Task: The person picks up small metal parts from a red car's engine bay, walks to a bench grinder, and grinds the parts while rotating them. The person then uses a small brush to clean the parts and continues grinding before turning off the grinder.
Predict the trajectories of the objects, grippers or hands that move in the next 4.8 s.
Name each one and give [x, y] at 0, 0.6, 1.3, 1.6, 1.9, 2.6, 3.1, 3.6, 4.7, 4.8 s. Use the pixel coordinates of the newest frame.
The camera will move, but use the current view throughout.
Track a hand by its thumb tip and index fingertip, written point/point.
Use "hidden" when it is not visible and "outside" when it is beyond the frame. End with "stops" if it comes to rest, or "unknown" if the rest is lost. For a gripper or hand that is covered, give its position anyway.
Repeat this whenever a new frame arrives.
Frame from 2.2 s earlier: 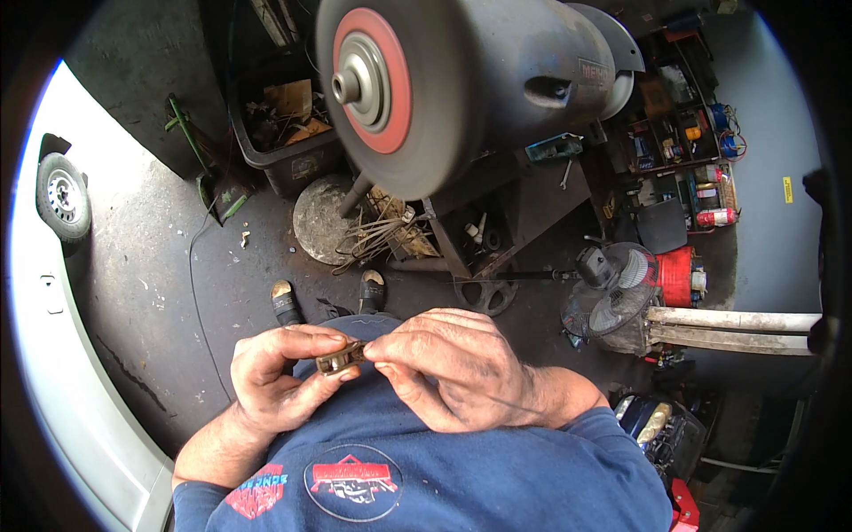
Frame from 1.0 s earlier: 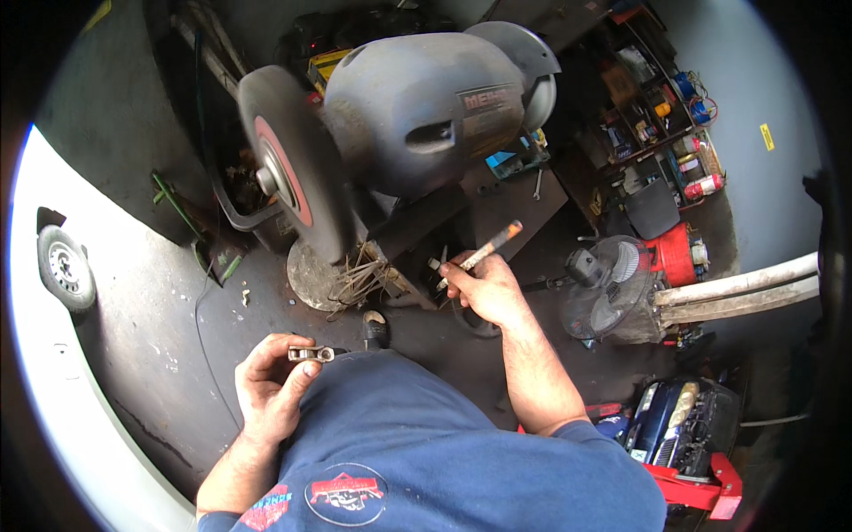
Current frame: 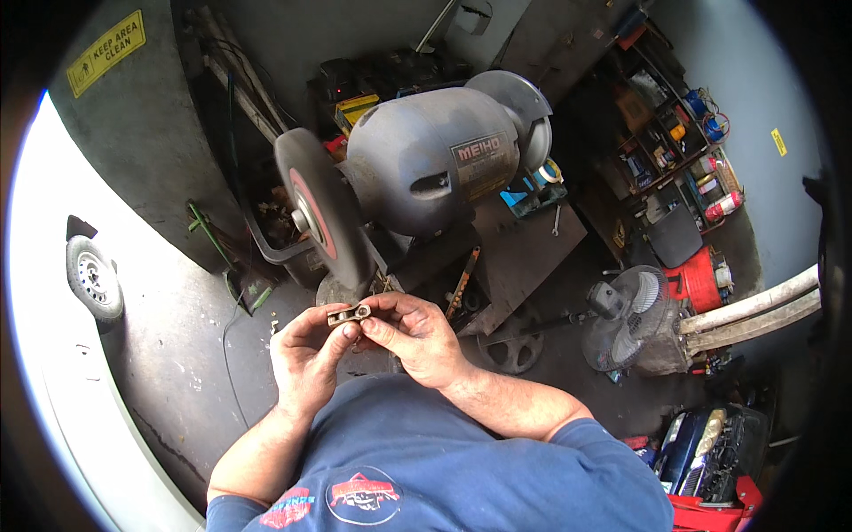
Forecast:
small metal rocker arm: [349, 315] [334, 284] [346, 311] [339, 297] [343, 292] [353, 338] [356, 316] [347, 291] [355, 322] [354, 318]
left hand: [354, 330]/[347, 309] [341, 292]/[331, 288] [352, 329]/[338, 308] [345, 305]/[329, 304] [347, 296]/[331, 295] [328, 324]/[356, 339] [361, 333]/[348, 313] [348, 301]/[340, 287] [353, 337]/[342, 317] [351, 330]/[340, 313]
right hand: [369, 322]/[358, 305] [362, 287]/[346, 285] [369, 310]/[351, 299] [366, 290]/[347, 289] [369, 281]/[349, 282] [368, 348]/[351, 327] [372, 312]/[359, 315] [369, 287]/[355, 288] [379, 319]/[366, 307] [378, 313]/[364, 300]

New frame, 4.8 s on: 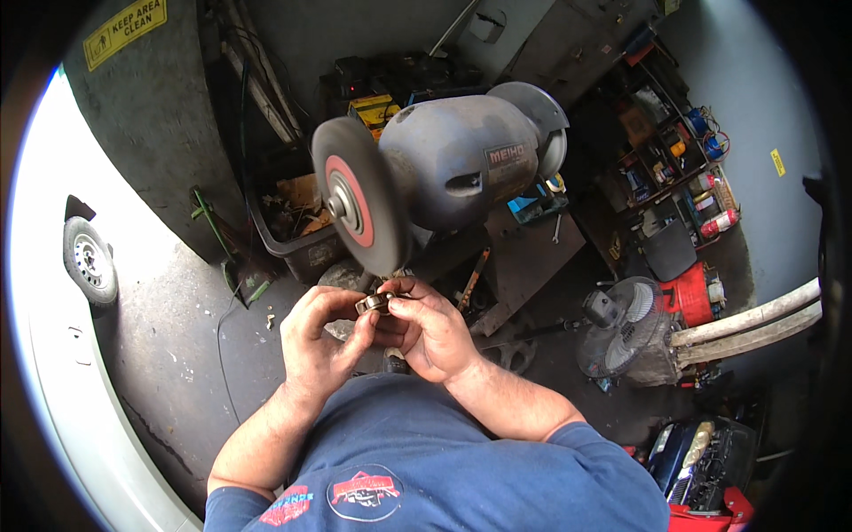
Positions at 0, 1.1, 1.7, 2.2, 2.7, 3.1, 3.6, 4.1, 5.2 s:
small metal rocker arm: [374, 303] [373, 288] [383, 310] [378, 305] [377, 274] [394, 304] [394, 316] [376, 299] [383, 282]
left hand: [371, 315]/[361, 297] [371, 302]/[359, 283] [379, 327]/[365, 306] [373, 315]/[366, 297] [366, 276]/[365, 274] [379, 315]/[378, 298] [378, 337]/[367, 306] [374, 331]/[353, 313] [358, 276]/[365, 274]
right hand: [398, 299]/[383, 286] [400, 286]/[391, 271] [395, 319]/[386, 288] [384, 319]/[377, 302] [383, 284]/[376, 280] [397, 322]/[397, 297] [399, 332]/[392, 300] [390, 299]/[366, 297] [401, 274]/[383, 299]

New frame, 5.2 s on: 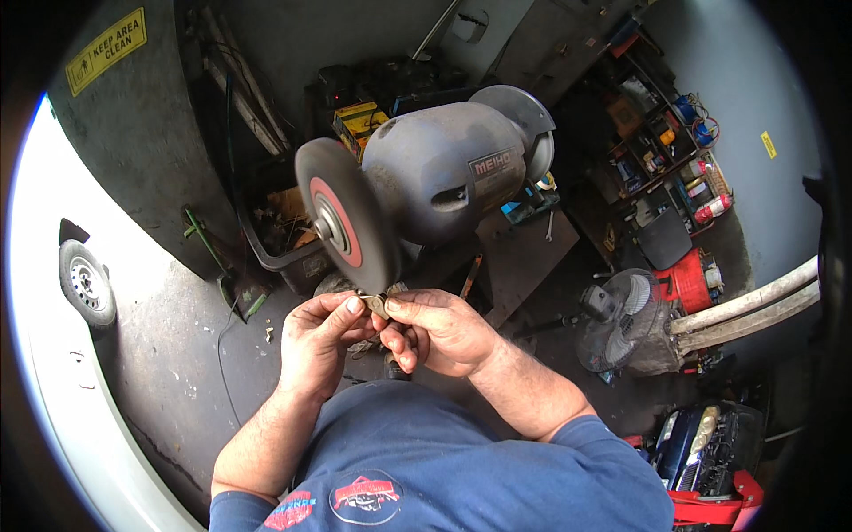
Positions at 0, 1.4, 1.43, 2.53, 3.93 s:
left hand: [351, 300]/[357, 297] [360, 312]/[360, 305] [363, 313]/[362, 306] [366, 303]/[362, 297] [375, 303]/[359, 309]
right hand: [393, 296]/[376, 322] [390, 308]/[379, 328] [391, 311]/[378, 329] [378, 299]/[365, 310] [395, 296]/[375, 299]

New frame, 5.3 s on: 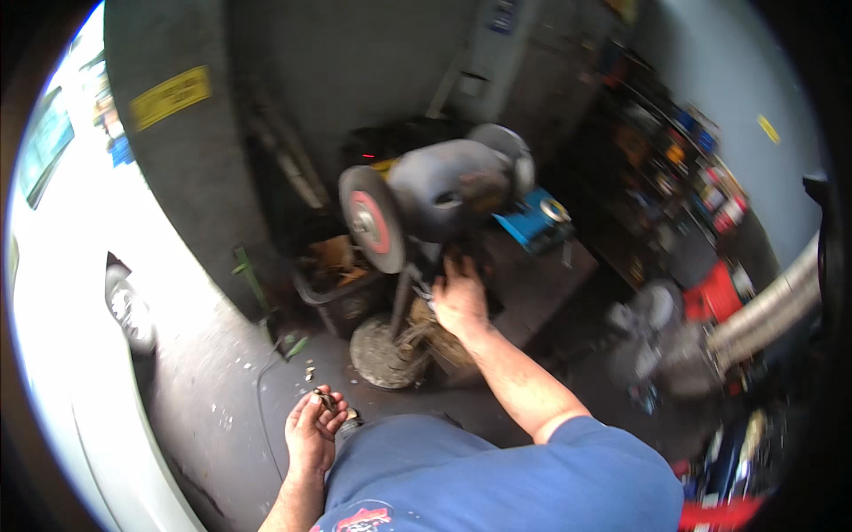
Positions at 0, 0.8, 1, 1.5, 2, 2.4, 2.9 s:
small metal rocker arm: [325, 400] outside outside outside hidden hidden hidden
left hand: [315, 399]/[324, 391] outside outside outside outside unknown
right hand: [440, 278]/[454, 246] [407, 237]/[421, 233] [401, 220]/[415, 222] outside outside outside unknown

